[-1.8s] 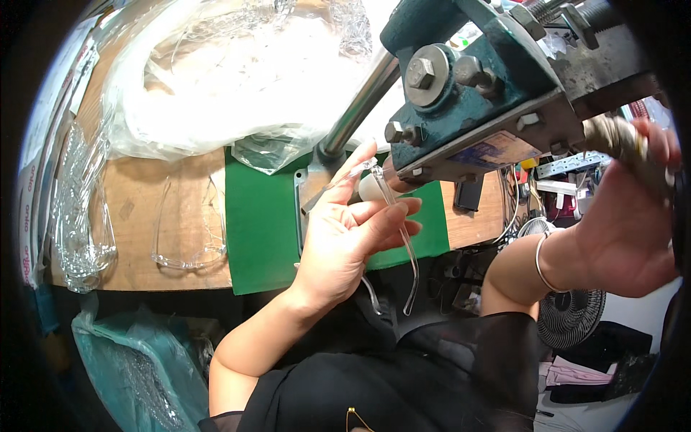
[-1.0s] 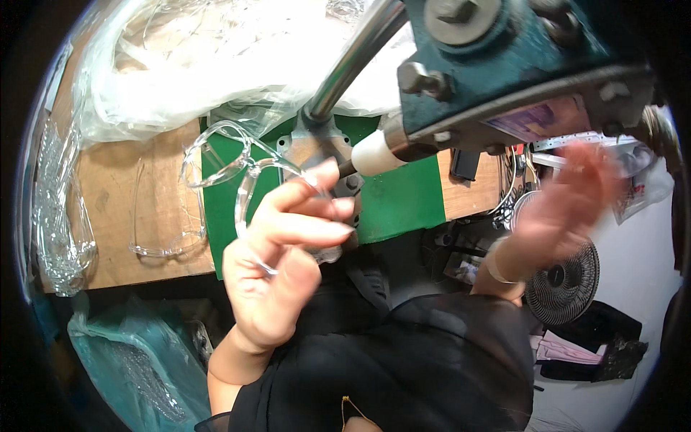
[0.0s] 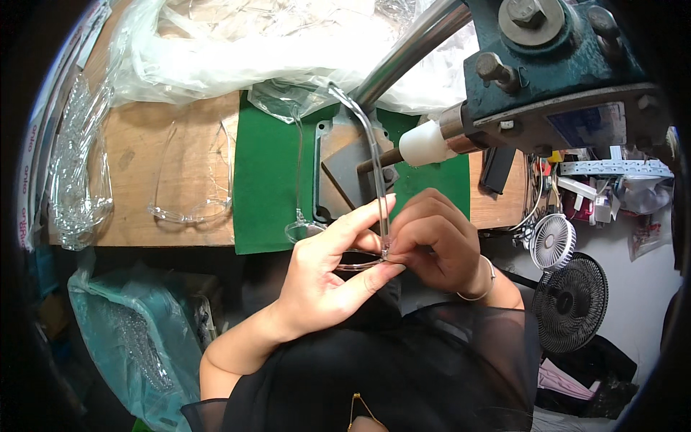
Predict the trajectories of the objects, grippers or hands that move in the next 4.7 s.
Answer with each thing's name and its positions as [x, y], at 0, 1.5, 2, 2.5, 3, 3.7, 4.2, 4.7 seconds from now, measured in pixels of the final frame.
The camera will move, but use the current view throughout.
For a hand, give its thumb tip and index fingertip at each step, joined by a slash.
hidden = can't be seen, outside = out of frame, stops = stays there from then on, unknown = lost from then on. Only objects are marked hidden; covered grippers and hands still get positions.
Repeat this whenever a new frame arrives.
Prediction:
clear eyeglass frame: [340, 246] [404, 166] [398, 172] [233, 239] [202, 173] [209, 189] stops
left hand: [394, 271]/[384, 197] [459, 178]/[433, 117] [459, 174]/[435, 108] [264, 232]/[236, 200] [236, 160]/[222, 142] [258, 49]/[238, 48] outside outside

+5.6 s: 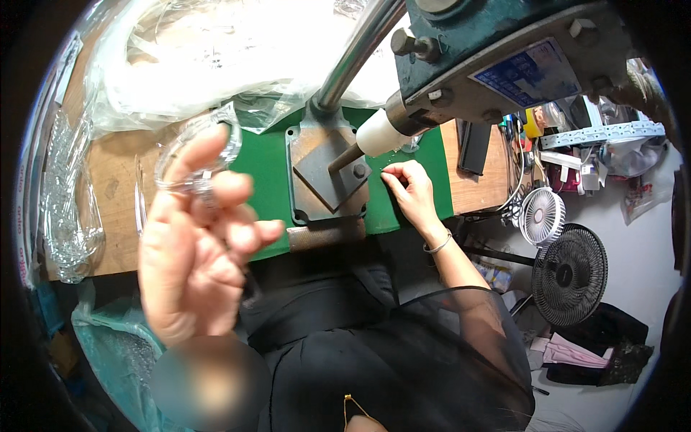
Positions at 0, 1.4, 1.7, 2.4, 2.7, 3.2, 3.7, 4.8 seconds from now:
clear eyeglass frame: [201, 167] [303, 212] [308, 209] [312, 216] [316, 218] [319, 157] [315, 212] [333, 135]
left hand: [161, 208]/[211, 138] [359, 273]/[332, 190] [361, 267]/[333, 189] [369, 265]/[346, 192] [369, 269]/[352, 196] [387, 206]/[354, 129] [375, 266]/[352, 192] [407, 169]/[367, 104]
right hand: [386, 176]/[390, 175] [406, 170]/[408, 169] [387, 177]/[390, 173] [357, 228]/[365, 222] [356, 230]/[362, 224] [659, 197]/[643, 178] [359, 231]/[363, 219] unknown

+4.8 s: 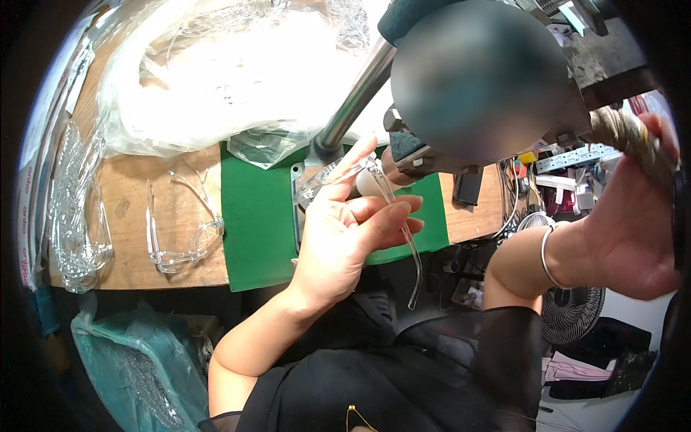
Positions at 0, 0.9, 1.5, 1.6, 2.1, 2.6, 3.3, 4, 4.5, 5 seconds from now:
clear eyeglass frame: [340, 178] [265, 171] [319, 252] [331, 269] [326, 276] [330, 277] [358, 207] [279, 252] [201, 208] [200, 233]
cloth-wrapped press lever: [642, 149] [621, 133] hidden hidden hidden hidden hidden [628, 136] stops
left hand: [403, 210]/[370, 149] [299, 235]/[324, 205] [335, 255]/[321, 225] [365, 272]/[341, 220] [368, 291]/[351, 231] [371, 294]/[359, 232] [410, 202]/[382, 151] [308, 249]/[278, 207] [225, 168]/[216, 151] [198, 79]/[210, 78]

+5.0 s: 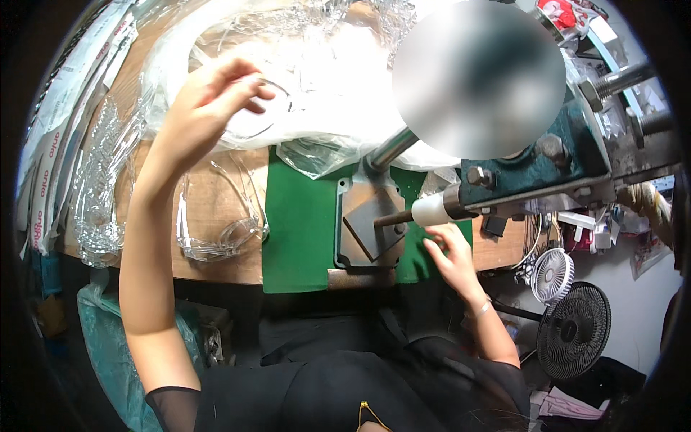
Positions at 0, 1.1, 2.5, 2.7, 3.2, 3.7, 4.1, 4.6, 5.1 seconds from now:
clear eyeglass frame: [259, 106] [354, 257] [365, 269] [366, 262] [415, 197] [391, 218] [367, 219] [372, 282] [362, 292]
cloth-wrapped press lever: [651, 207] hidden hidden hidden [622, 278] [645, 198] hidden hidden hidden
left hand: [253, 83]/[263, 83] [400, 299]/[389, 234] [409, 318]/[400, 250] [414, 310]/[400, 233] [456, 227]/[427, 172] [426, 262]/[410, 194] [392, 277]/[360, 197] [397, 289]/[379, 238] [401, 311]/[392, 252]
right hand: [428, 244]/[431, 230] [421, 226]/[424, 226] [400, 289]/[405, 281] [440, 273]/[437, 262] [609, 396]/[643, 334] unknown

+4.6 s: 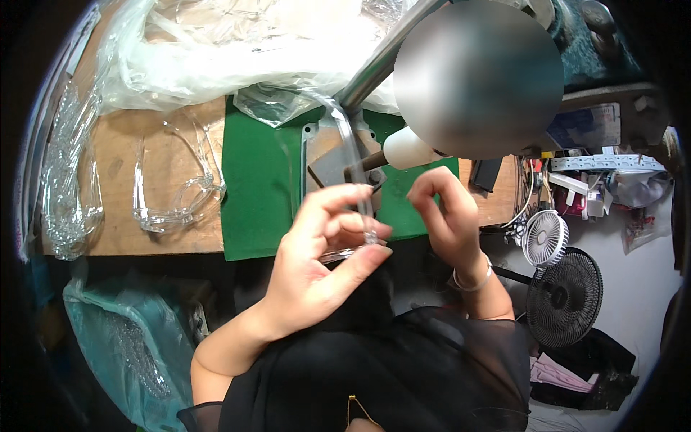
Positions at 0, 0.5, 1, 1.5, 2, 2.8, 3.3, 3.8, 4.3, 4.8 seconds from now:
clear eyeglass frame: [340, 243] [329, 255] [331, 257] [348, 224] [399, 168] [173, 184] [185, 194] hidden hidden hidden
clear eyeglass frame: hidden hidden hidden hidden hidden hidden [242, 29] [210, 200] [272, 170] [332, 216]
left hand: [374, 251]/[353, 188] [381, 279]/[369, 205] [385, 285]/[377, 208] [410, 227]/[386, 151] [448, 174]/[419, 118] [210, 194]/[197, 172] [230, 44]/[250, 18] [156, 130]/[152, 123] [262, 184]/[286, 123] [382, 269]/[367, 193]
right hand: [405, 200]/[412, 195] [374, 258]/[383, 245] [374, 258]/[384, 243] [597, 213]/[597, 182] [590, 423]/[620, 364] [626, 243]/[641, 180] [477, 198]/[476, 180] [408, 194]/[409, 177] [404, 175]/[408, 173] [385, 229]/[392, 224]

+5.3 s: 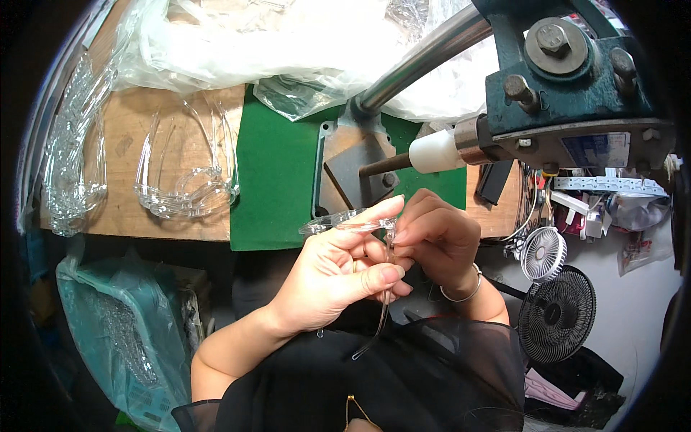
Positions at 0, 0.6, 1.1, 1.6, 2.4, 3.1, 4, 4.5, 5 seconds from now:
clear eyeglass frame: [351, 224] [368, 159] [411, 133] [343, 127] [325, 203] [345, 238] [376, 208] [411, 171] [270, 258]
cloth-wrapped press lever: hidden hidden [645, 263] hidden hidden hidden hidden [630, 265] hidden
left hand: [395, 275]/[389, 204] [432, 224]/[403, 121] [464, 175]/[421, 109] [397, 238]/[403, 158] [310, 180]/[317, 151] [391, 253]/[385, 188] [427, 225]/[417, 147] [461, 178]/[438, 122] [291, 267]/[260, 204]
right hand: [388, 249]/[398, 237] [609, 209]/[603, 193] [576, 424]/[620, 373] unknown

